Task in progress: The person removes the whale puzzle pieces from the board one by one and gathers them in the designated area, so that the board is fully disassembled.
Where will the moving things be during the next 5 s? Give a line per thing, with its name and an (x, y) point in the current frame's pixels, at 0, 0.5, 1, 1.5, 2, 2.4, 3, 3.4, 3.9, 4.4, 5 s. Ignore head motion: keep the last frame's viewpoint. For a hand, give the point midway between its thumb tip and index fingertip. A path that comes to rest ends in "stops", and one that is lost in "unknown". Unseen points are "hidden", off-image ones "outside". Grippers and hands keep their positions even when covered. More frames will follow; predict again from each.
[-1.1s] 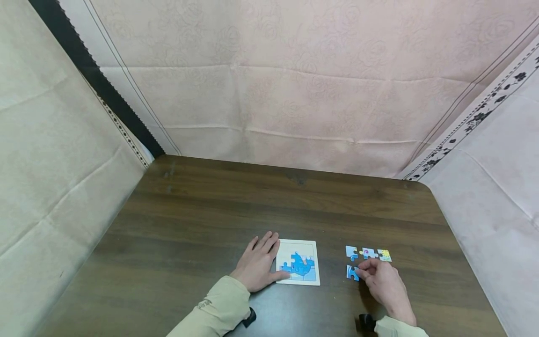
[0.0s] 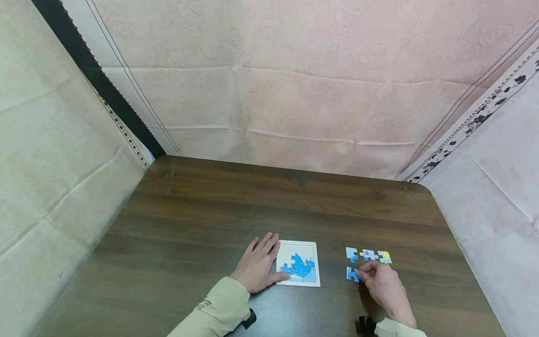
right hand: (356, 273) (356, 274) (356, 271) (343, 264) (322, 263) (311, 264) (304, 267) (304, 268) (304, 266) (300, 265) (293, 263)

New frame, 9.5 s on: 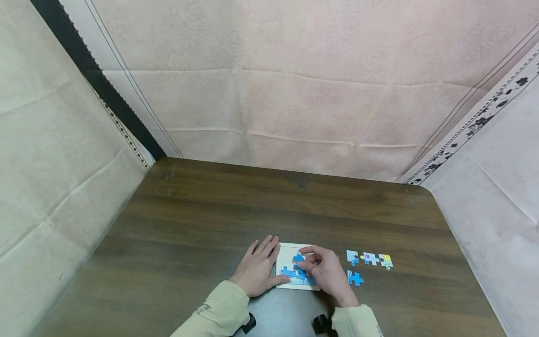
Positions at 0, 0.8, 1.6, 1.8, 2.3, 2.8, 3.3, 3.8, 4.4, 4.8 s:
blue whale-body puzzle piece with two tabs: (299, 259) (305, 261) (328, 261) (334, 262) (345, 264) (363, 268) (370, 276) stops
right hand: (297, 259) (304, 260) (329, 259) (335, 259) (345, 261) (365, 268) (371, 274) stops

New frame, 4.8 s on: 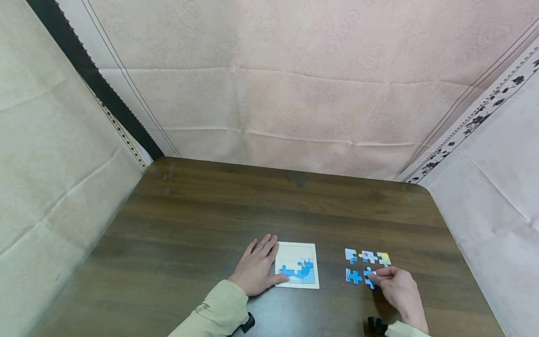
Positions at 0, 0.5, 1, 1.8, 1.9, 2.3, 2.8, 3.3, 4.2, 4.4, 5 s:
right hand: (370, 276) (371, 276) (371, 276) (372, 275) (373, 273) (372, 267) (358, 263) (349, 262) (333, 261) (323, 262) (304, 264)

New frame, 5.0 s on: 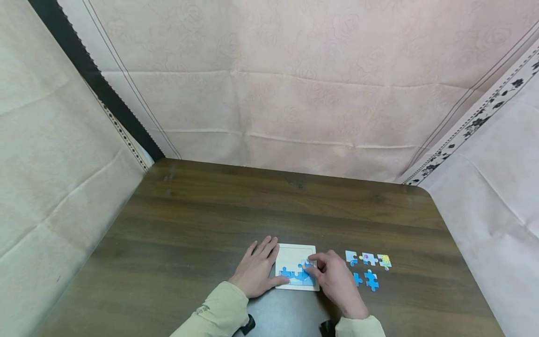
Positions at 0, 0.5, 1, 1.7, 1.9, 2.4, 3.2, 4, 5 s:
right hand: (305, 266) (305, 268) (306, 268) (307, 268) (307, 267) (308, 266) (307, 268) (304, 262) (318, 262)

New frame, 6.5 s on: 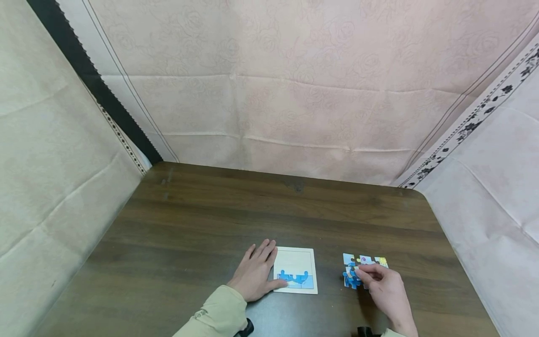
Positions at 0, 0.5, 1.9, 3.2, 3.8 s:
light blue whale-tail puzzle piece: (351, 272) (367, 275) (386, 288) stops
right hand: (355, 270) (370, 273) (391, 284) stops

